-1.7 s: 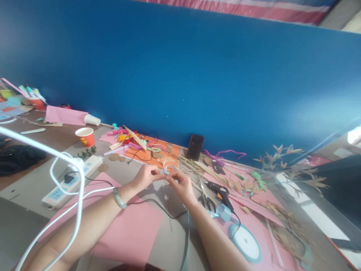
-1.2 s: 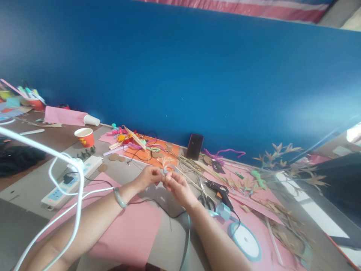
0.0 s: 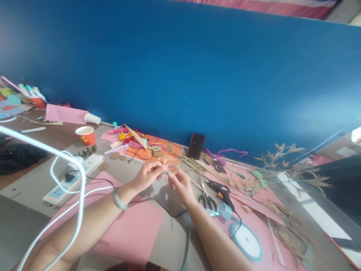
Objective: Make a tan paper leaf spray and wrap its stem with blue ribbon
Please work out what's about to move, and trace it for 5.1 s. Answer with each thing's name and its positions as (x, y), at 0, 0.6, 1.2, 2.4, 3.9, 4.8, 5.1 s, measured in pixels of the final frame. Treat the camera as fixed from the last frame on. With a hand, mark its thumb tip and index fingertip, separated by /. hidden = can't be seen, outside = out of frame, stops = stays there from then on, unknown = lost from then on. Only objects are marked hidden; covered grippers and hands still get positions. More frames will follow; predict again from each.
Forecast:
tan paper leaf spray on wire stem: (165, 163) (166, 162) (166, 162) (168, 163) (164, 160) (161, 155) (160, 154)
light blue ribbon: (188, 230) (195, 234) (196, 239) (199, 244) (194, 227) (186, 197) (185, 194)
left hand: (166, 168)/(164, 173) (157, 166)/(148, 181) (159, 177)/(153, 184) (167, 175)/(153, 178) (160, 160)/(160, 162) (159, 158)/(160, 162) (158, 156)/(160, 161)
right hand: (169, 172)/(173, 181) (170, 172)/(169, 176) (165, 179)/(166, 180) (166, 176)/(168, 180) (168, 176)/(171, 180) (165, 176)/(168, 184) (161, 178)/(165, 188)

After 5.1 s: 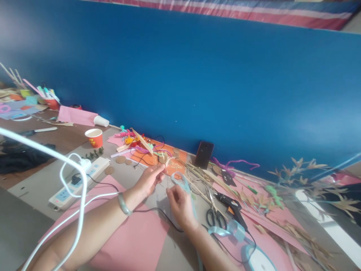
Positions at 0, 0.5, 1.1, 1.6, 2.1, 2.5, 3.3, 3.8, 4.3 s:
tan paper leaf spray on wire stem: (167, 162) (172, 165) (171, 148) (177, 173) (162, 146) (176, 160) (182, 166) (177, 158) (189, 178)
light blue ribbon: (193, 207) (198, 249) (196, 228) (196, 230) (195, 220) (190, 227) (165, 227) (195, 235) (189, 237)
left hand: (165, 164)/(166, 169) (173, 167)/(169, 175) (171, 154)/(171, 159) (171, 175)/(174, 174) (162, 153)/(162, 157) (176, 163)/(178, 168) (181, 172)/(177, 179) (176, 164)/(175, 170) (183, 180)/(177, 173)
right hand: (168, 188)/(171, 198) (176, 184)/(174, 192) (181, 177)/(182, 178) (180, 180)/(175, 178) (205, 166)/(204, 172) (201, 171)/(201, 176) (194, 184)/(195, 174) (195, 175)/(197, 185) (189, 179)/(187, 183)

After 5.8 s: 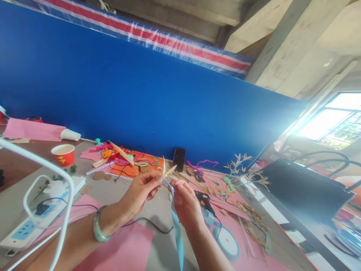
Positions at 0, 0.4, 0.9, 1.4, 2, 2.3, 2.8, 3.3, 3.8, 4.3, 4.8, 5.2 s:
tan paper leaf spray on wire stem: (166, 174) (168, 175) (169, 176) (169, 179) (170, 177) (168, 172) (167, 172) (165, 171) (166, 173) (170, 177) (171, 178) (171, 180)
light blue ribbon: (177, 226) (178, 228) (177, 226) (179, 225) (179, 227) (171, 228) (169, 228) (168, 228) (169, 230) stops
black hot glue gun: (204, 199) (204, 199) (204, 199) (204, 199) (204, 199) (204, 199) (204, 199) (204, 199) (205, 200) (208, 191) (206, 196) (192, 202)
left hand: (164, 177)/(162, 181) (165, 180)/(166, 182) (167, 181)/(168, 184) (169, 184)/(169, 185) (168, 183)/(170, 184) (166, 180)/(167, 181) (165, 182)/(163, 182) (164, 182)/(161, 180) (164, 186)/(163, 183) (165, 187)/(165, 189) (167, 188)/(166, 190) (168, 190)/(167, 191)
right hand: (180, 182)/(178, 184) (173, 184)/(170, 186) (168, 183)/(169, 189) (170, 183)/(170, 188) (169, 183)/(170, 188) (179, 188)/(179, 184) (210, 187)/(214, 197) (216, 195)/(216, 200) (203, 203)/(208, 207) (212, 200)/(215, 205) (205, 213)/(205, 215) (193, 213)/(192, 217)

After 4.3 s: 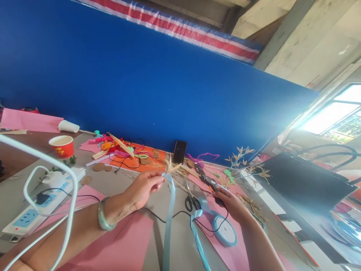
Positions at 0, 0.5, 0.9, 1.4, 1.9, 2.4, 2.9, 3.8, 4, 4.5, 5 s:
black hot glue gun: (210, 183) (212, 188) (195, 195) (181, 197) (165, 194) (149, 191) (137, 190) (127, 190) (125, 190) (123, 193) (120, 192)
left hand: (165, 178)/(165, 181) (167, 180)/(166, 181) (168, 181)/(167, 183) (169, 184)/(169, 184) (167, 184)/(173, 180) stops
right hand: (212, 191)/(215, 196) (205, 204)/(205, 206) (193, 204)/(192, 208) (187, 203)/(188, 206) unknown

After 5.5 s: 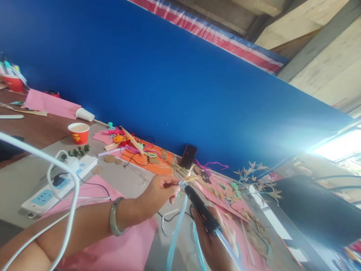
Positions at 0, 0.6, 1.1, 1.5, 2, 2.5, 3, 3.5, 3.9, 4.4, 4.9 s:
tan paper leaf spray on wire stem: (188, 178) (189, 177) (190, 179) (190, 178) (191, 178) (191, 177) (191, 178) (190, 179) (190, 178) (189, 178) (185, 170)
light blue ribbon: (178, 227) (180, 225) (181, 228) (181, 228) (182, 227) (182, 228) (185, 228) (178, 227) (179, 227) (179, 228) (175, 229)
black hot glue gun: (202, 209) (203, 209) (202, 210) (201, 210) (204, 209) (204, 210) (205, 210) (203, 212) (207, 210) (206, 210) (237, 210)
left hand: (181, 188)/(186, 184) (182, 188)/(182, 191) (183, 190)/(182, 194) (183, 189)/(184, 191) (184, 190)/(184, 193) (185, 190)/(185, 194) (185, 190)/(185, 193) (183, 190)/(188, 185) (183, 191)/(188, 185) (182, 191)/(188, 184) (180, 182)/(181, 183)
right hand: (197, 211)/(198, 213) (198, 211)/(198, 212) (198, 212)/(199, 212) (198, 212)/(198, 215) (198, 211)/(198, 213) (199, 212)/(199, 214) (198, 212)/(199, 215) (197, 212)/(199, 215) (200, 212)/(201, 216) (198, 213)/(199, 215) (221, 212)/(221, 222)

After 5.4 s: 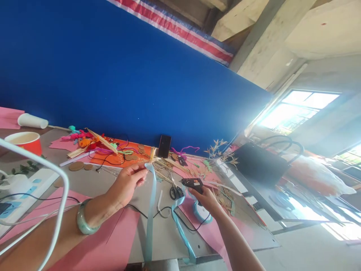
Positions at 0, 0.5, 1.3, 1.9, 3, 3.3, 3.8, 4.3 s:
tan paper leaf spray on wire stem: (152, 159) (155, 162) (159, 166) (158, 167) (158, 164) (156, 165) stops
black hot glue gun: (193, 185) (185, 184) (189, 189) stops
right hand: (189, 188)/(193, 193) (185, 183)/(191, 187) (158, 171)/(159, 181) (160, 168)/(158, 175) (158, 167)/(159, 178) (158, 168)/(157, 176) (155, 167)/(155, 174) (154, 168)/(155, 175)

